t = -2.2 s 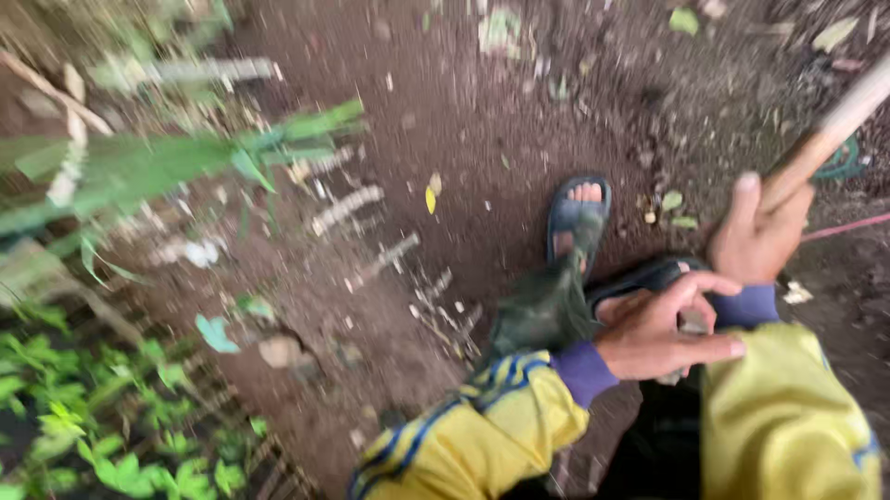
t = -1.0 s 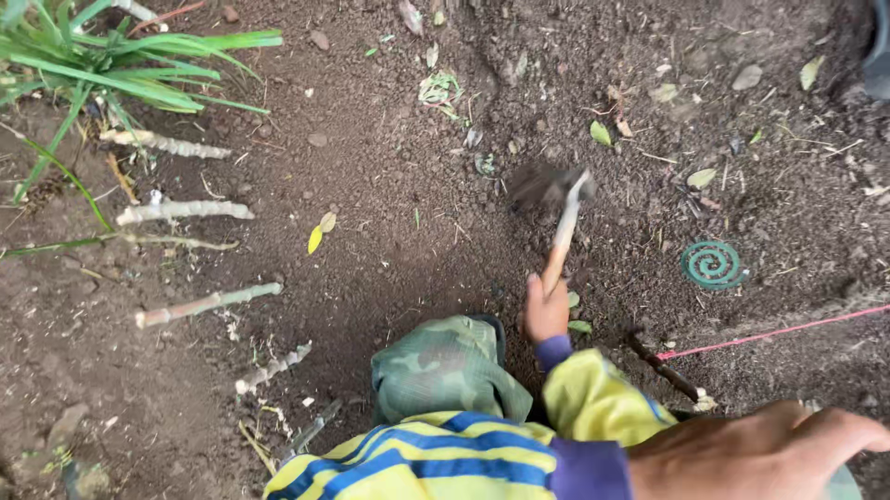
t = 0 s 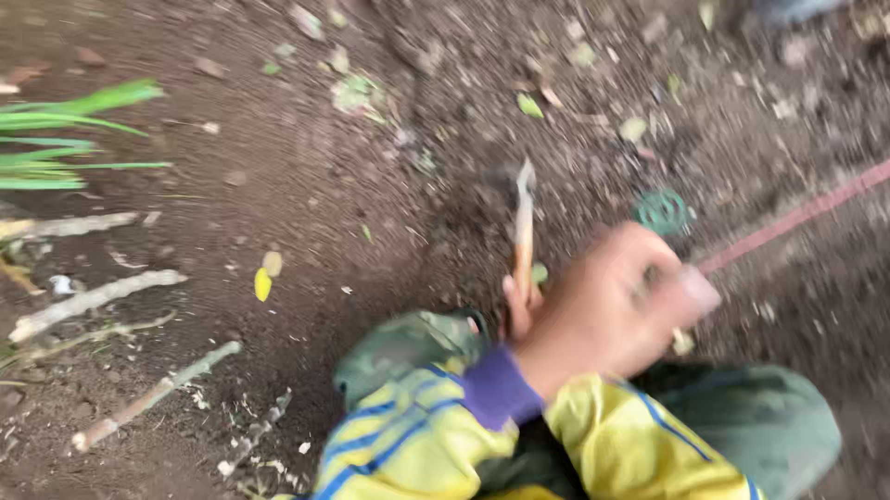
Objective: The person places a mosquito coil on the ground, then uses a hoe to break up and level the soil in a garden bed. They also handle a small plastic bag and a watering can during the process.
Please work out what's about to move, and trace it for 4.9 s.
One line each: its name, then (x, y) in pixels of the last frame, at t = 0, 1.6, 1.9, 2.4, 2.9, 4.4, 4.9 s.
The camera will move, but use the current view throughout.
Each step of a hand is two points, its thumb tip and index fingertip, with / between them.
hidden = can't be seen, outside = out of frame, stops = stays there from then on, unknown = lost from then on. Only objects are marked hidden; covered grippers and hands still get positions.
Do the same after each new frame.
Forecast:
small hoe with wooden handle: (524, 233) (502, 182) (539, 152) (537, 143) (496, 169) hidden hidden
green spiral mosquito coil: (662, 212) (662, 212) (662, 212) (662, 212) (662, 212) (779, 108) outside
small gray plastic bag: hidden (552, 266) (549, 239) (537, 226) (529, 269) hidden hidden
left hand: (694, 291)/(661, 261) (552, 215)/(539, 198) (564, 186)/(557, 175) (554, 165)/(552, 160) (532, 203)/(522, 192) unknown
right hand: (518, 265)/(518, 273) outside (763, 123)/(769, 110) outside (779, 470)/(774, 448) (726, 142)/(719, 131) (858, 103)/(842, 106)

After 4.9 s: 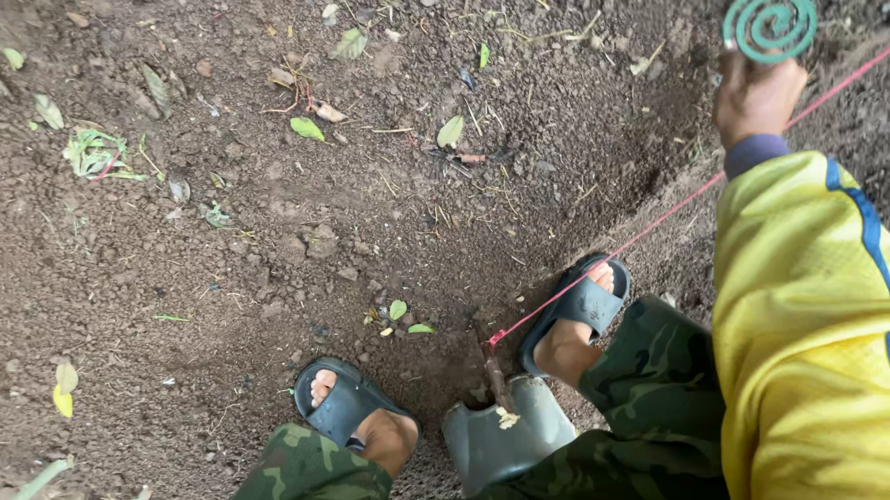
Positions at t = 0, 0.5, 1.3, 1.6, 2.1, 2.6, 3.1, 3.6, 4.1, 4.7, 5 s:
small hoe with wooden handle: hidden hidden (342, 62) (319, 122) (293, 117) (270, 81) (279, 146) (267, 224) stops
green spiral mosquito coil: (769, 24) (771, 3) stops
small gray plastic bag: hidden hidden hidden hidden hidden hidden outside (185, 493) outside hidden hidden
right hand: (750, 29)/(733, 33) (696, 74)/(727, 58) (291, 255)/(318, 242) (285, 229)/(300, 233) (250, 238)/(275, 239) (228, 218)/(258, 215) (225, 236)/(278, 234) (272, 438)/(228, 354) outside outside/(668, 490) outside/(659, 488)

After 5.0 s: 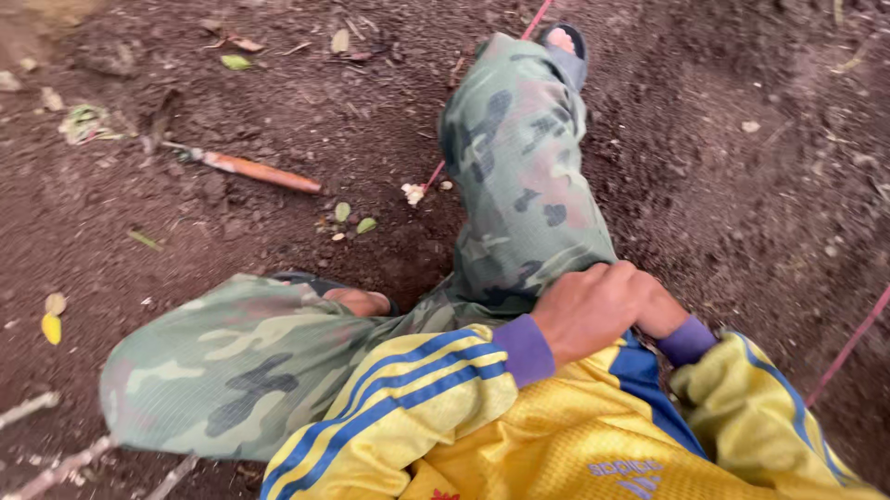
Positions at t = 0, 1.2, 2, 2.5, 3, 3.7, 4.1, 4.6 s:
small hoe with wooden handle: (227, 162) (227, 162) (227, 162) (227, 162) (227, 162) (227, 152) (127, 10) (177, 91)
left hand: (630, 303)/(637, 291) (618, 246)/(629, 233) (626, 274)/(631, 268) (636, 274)/(642, 266) (293, 163)/(278, 141) (372, 207)/(353, 195) (372, 209)/(354, 196) (364, 208)/(345, 192)
right hand: (596, 253)/(582, 254) (566, 224)/(555, 217) (560, 245)/(552, 233) (598, 257)/(589, 238) (584, 143)/(580, 120) (265, 168)/(265, 140) (169, 75)/(189, 81) (188, 91)/(217, 97)

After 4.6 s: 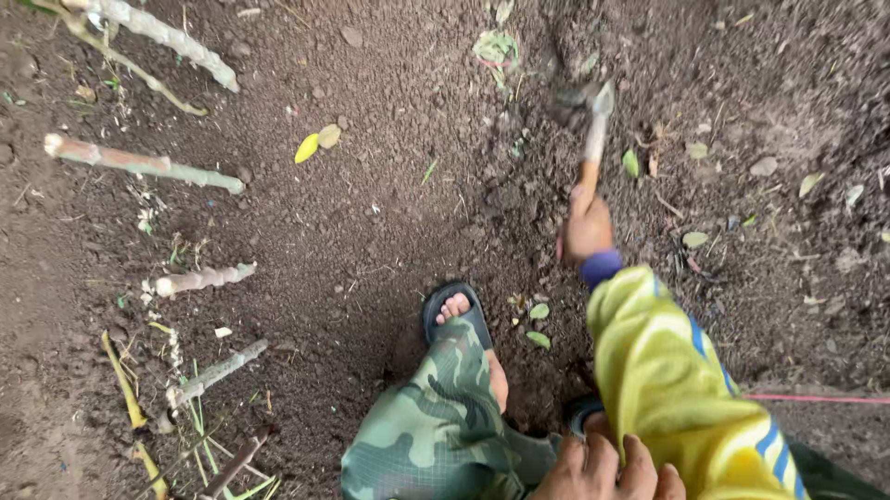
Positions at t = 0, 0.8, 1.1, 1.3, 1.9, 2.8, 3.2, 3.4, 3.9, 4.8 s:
small hoe with wooden handle: (591, 160) (612, 120) (687, 66) (611, 138) (715, 180) (592, 260) (634, 216) (681, 173) (716, 110) (644, 182)
left hand: (639, 458)/(661, 457) (642, 448)/(667, 454) (648, 459)/(654, 452) (648, 446)/(659, 442) (631, 466)/(638, 450) (661, 497)/(673, 455) (652, 496)/(666, 454) (646, 480)/(651, 450) (640, 460)/(643, 449) (588, 283)/(577, 273)
right hand: (605, 181)/(603, 194) (643, 130)/(634, 145) (658, 118)/(643, 140) (613, 160)/(602, 190) (650, 214)/(634, 226) (609, 269)/(586, 285) (639, 233)/(629, 242) (652, 200)/(630, 217) (674, 154)/(665, 167) (631, 227)/(631, 254)

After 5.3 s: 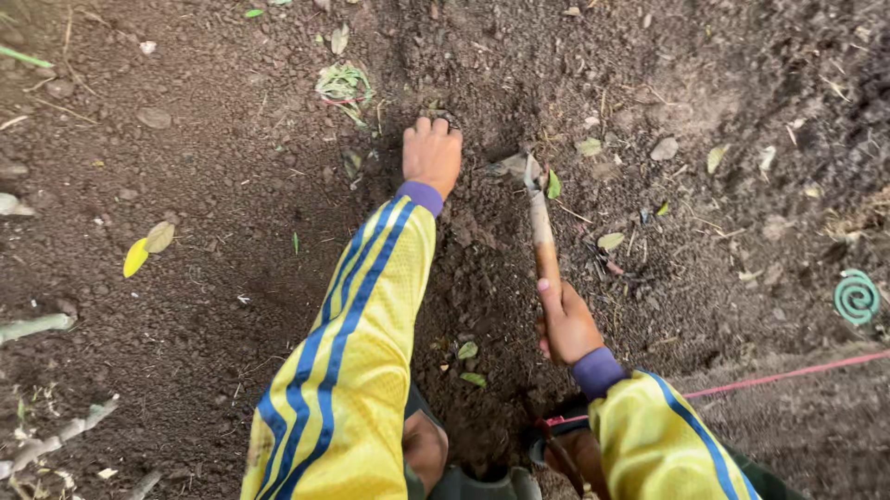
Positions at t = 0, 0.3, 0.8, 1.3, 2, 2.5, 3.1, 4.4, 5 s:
small hoe with wooden handle: (542, 233) (627, 111) (519, 110) (480, 169) (504, 81) (451, 115) (574, 154) (601, 331) (545, 360)
small dirt-covered stone: (435, 115) (416, 131) hidden hidden hidden hidden hidden hidden hidden
left hand: (465, 122)/(465, 119) (429, 153)/(434, 140) outside outside/(374, 426) outside/(509, 461) (540, 494)/(525, 457) outside/(523, 489) outside outside
right hand: (546, 266)/(541, 282) (576, 190)/(568, 210) (503, 147)/(499, 177) (482, 175)/(474, 206) (476, 138)/(469, 178) (462, 143)/(469, 179) (536, 201)/(525, 226) (542, 355)/(512, 367) (527, 382)/(496, 393)

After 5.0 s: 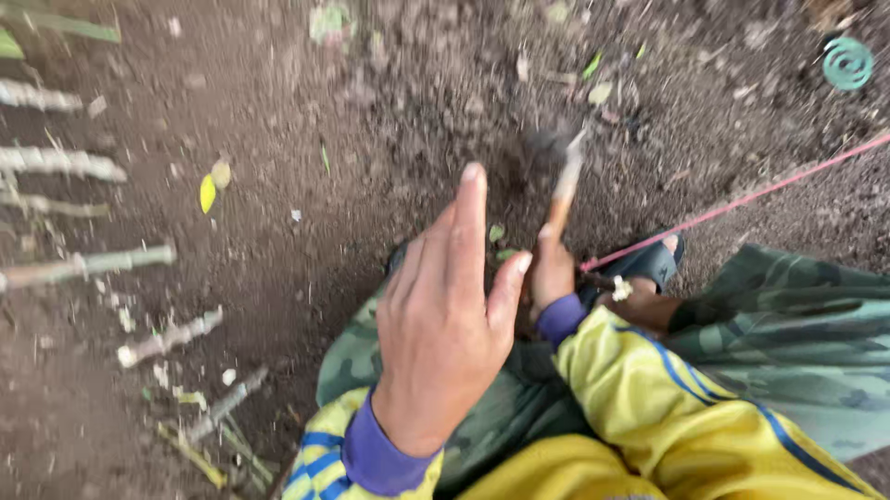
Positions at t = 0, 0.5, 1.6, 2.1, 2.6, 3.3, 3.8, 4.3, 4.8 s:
small hoe with wooden handle: (562, 201) (596, 149) (552, 119) (577, 35) (538, 27) outside outside outside (443, 2)
left hand: (514, 254)/(458, 168) (507, 251)/(446, 165) (609, 312)/(614, 239) (609, 306)/(602, 234) (625, 313)/(603, 232) unknown
right hand: (549, 223)/(527, 248) (562, 189)/(540, 224) (535, 154)/(520, 181) (543, 103)/(525, 131) (532, 64)/(528, 88) outside/(518, 31) outside (441, 16)/(453, 49) (469, 31)/(474, 66)

